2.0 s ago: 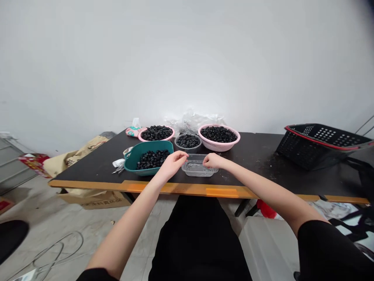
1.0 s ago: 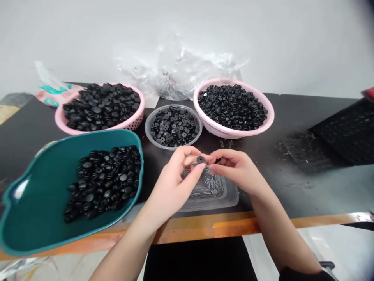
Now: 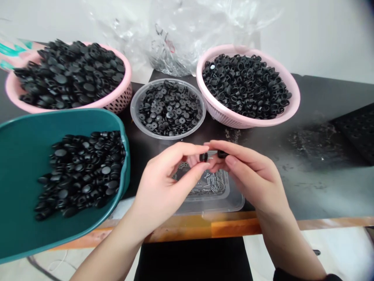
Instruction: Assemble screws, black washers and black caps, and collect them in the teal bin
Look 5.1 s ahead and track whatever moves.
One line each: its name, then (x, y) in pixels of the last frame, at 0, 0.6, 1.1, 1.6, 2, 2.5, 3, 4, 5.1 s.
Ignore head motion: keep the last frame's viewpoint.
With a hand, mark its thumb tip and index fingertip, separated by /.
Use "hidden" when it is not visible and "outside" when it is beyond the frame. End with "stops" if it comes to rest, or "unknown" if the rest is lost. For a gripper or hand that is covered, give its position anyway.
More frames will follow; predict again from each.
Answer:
black washer: (203, 157) (209, 164) (210, 164) hidden hidden hidden hidden hidden hidden
black cap: (222, 154) (218, 163) (216, 162) hidden hidden hidden hidden hidden hidden
left hand: (207, 165)/(211, 155) (207, 172)/(215, 162) (210, 167)/(213, 160) unknown
right hand: (222, 160)/(212, 149) (223, 165)/(222, 155) (217, 164)/(216, 155) unknown

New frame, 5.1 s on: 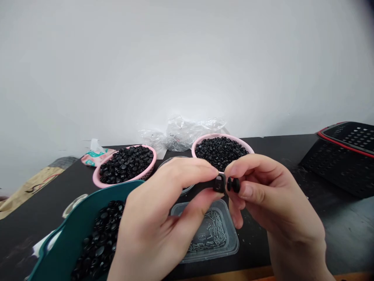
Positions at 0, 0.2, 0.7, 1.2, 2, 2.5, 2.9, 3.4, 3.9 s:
black washer: (235, 185) (234, 185) (234, 186) (237, 197) hidden hidden hidden hidden hidden
black cap: (220, 183) (222, 183) (223, 184) (230, 194) (237, 183) hidden hidden hidden hidden
left hand: (206, 187)/(222, 180) (209, 187)/(222, 180) (209, 187)/(228, 182) (212, 195)/(233, 195) (209, 189)/(224, 189) (190, 190)/(203, 178) (231, 277)/(233, 254) outside (190, 211)/(184, 207)
right hand: (236, 189)/(236, 180) (239, 191)/(239, 180) (233, 190)/(236, 178) (235, 199)/(238, 188) (235, 178)/(223, 190) unknown

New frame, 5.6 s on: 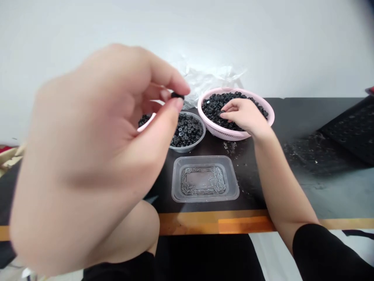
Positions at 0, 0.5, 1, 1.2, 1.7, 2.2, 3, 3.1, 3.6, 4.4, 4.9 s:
black washer: (177, 96) (196, 102) (190, 102) (198, 107) (221, 119) (222, 114) (214, 119) (213, 119) (217, 119) (219, 113) (227, 102)
small spring-like metal screw: hidden hidden hidden hidden (243, 111) (241, 109) (231, 118) (230, 118) (228, 116) (236, 111) (240, 98)
black cap: hidden hidden hidden hidden hidden hidden hidden hidden hidden (263, 98) (252, 100)
left hand: (181, 108)/(186, 95) (188, 106)/(205, 105) (187, 112)/(202, 108) (196, 111)/(212, 100) (212, 133)/(230, 105) (215, 112)/(237, 115) (213, 119)/(228, 126) (215, 119)/(236, 120) (209, 125)/(235, 110) (213, 115)/(241, 104) (198, 114)/(249, 93)

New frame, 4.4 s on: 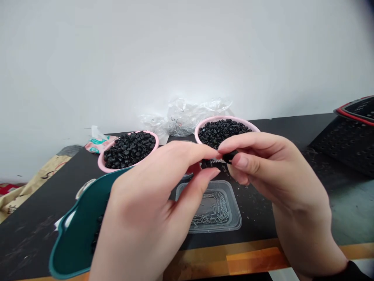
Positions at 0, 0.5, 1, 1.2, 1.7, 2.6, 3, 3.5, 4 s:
black washer: (206, 163) (209, 159) (208, 161) (207, 161) (215, 164) (231, 169) (229, 172) (227, 175) hidden
black cap: (230, 156) (223, 158) (218, 159) (217, 159) (218, 162) (222, 167) (221, 165) (218, 170) (222, 171)
left hand: (203, 164)/(219, 158) (192, 166)/(221, 155) (193, 163)/(215, 153) (196, 164)/(217, 155) (212, 164)/(232, 154) (209, 163)/(228, 158) (205, 168)/(224, 157) (199, 164)/(218, 168) (215, 166)/(223, 178)
right hand: (226, 160)/(223, 147) (223, 170)/(230, 150) (218, 169)/(215, 150) (218, 171)/(215, 151) (214, 165)/(219, 150) (230, 174)/(215, 151) (227, 177)/(215, 141) (224, 179)/(207, 149) (219, 179)/(195, 173)

